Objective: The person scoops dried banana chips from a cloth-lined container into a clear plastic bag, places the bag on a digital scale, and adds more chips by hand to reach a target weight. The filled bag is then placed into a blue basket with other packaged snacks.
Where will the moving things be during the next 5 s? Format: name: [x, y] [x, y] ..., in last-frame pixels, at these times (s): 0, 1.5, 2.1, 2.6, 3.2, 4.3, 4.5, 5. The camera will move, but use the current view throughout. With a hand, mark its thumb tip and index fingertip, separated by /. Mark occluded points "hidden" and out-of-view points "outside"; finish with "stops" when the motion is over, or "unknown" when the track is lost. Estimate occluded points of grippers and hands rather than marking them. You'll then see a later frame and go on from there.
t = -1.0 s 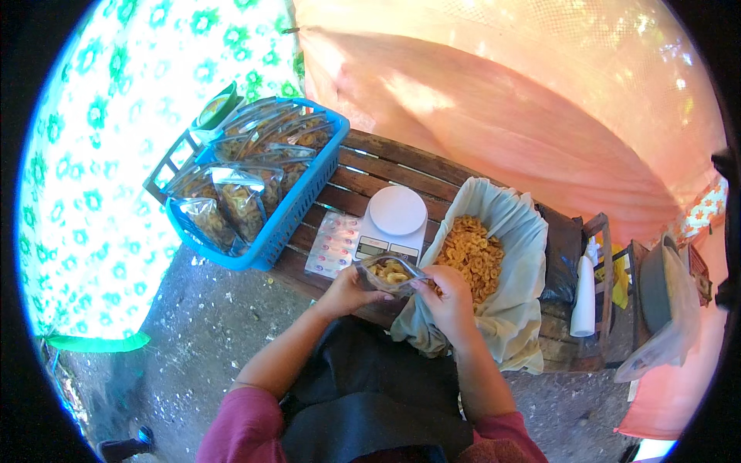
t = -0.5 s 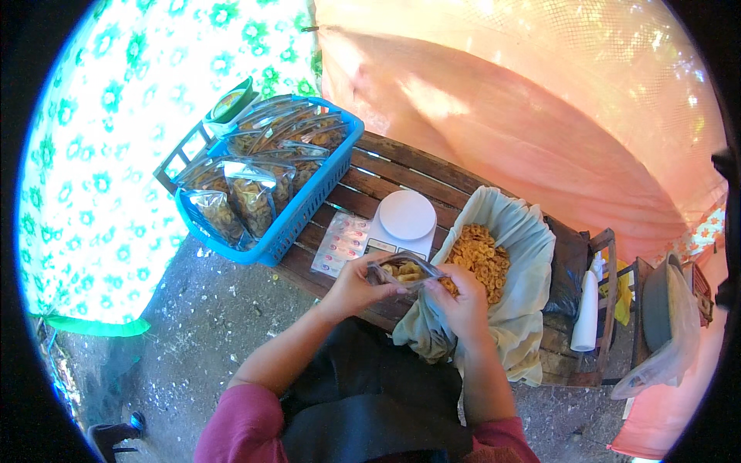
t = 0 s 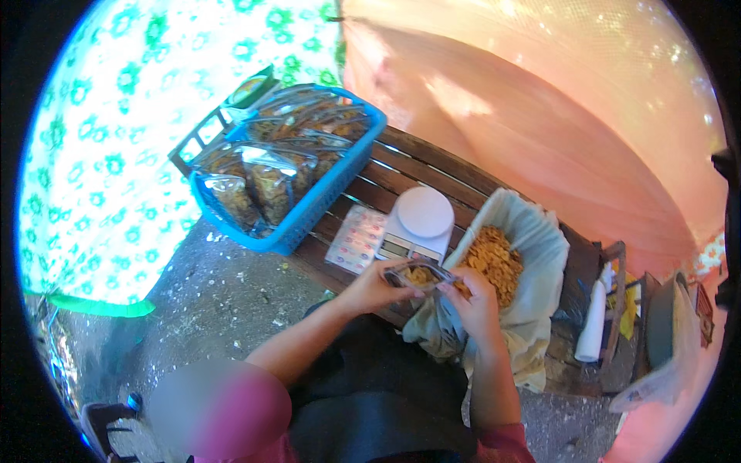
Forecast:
clear zip bag of banana chips: [417, 278] [418, 278] [423, 286] [412, 285] [415, 294] [400, 304] [408, 309] [399, 303]
left hand: [416, 296]/[422, 264] [410, 269]/[410, 265] [418, 280]/[421, 276] [392, 274]/[396, 267] [404, 282]/[407, 277] [388, 293]/[391, 287] [398, 303]/[402, 297] [378, 290]/[383, 285]
right hand: [439, 291]/[446, 278] [426, 271]/[426, 264] [433, 285]/[436, 277] [434, 289]/[438, 284] [433, 292]/[431, 283] [429, 302]/[427, 294] [423, 305]/[424, 299] [428, 303]/[430, 295]

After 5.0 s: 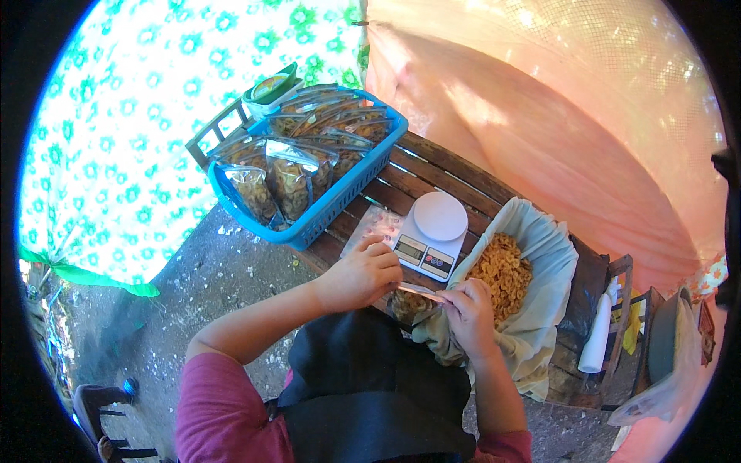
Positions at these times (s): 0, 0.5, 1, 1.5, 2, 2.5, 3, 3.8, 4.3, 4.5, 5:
clear zip bag of banana chips: [411, 303] [343, 205] [263, 156] [307, 181] [294, 182] stops
left hand: [392, 289]/[398, 283] [292, 172]/[300, 165] [233, 122]/[231, 120] [302, 170]/[300, 170] [267, 114]/[267, 111] [261, 132]/[264, 130] [244, 136]/[241, 125] [244, 159]/[238, 156] [249, 160]/[249, 150] [234, 148]/[236, 147] [222, 160]/[222, 154]
right hand: [440, 304]/[443, 296] [453, 284]/[465, 262] [456, 290]/[458, 275] [443, 303]/[446, 288] [434, 311]/[437, 296] [438, 308]/[440, 292] [440, 307]/[440, 293] [435, 307]/[436, 292] stops

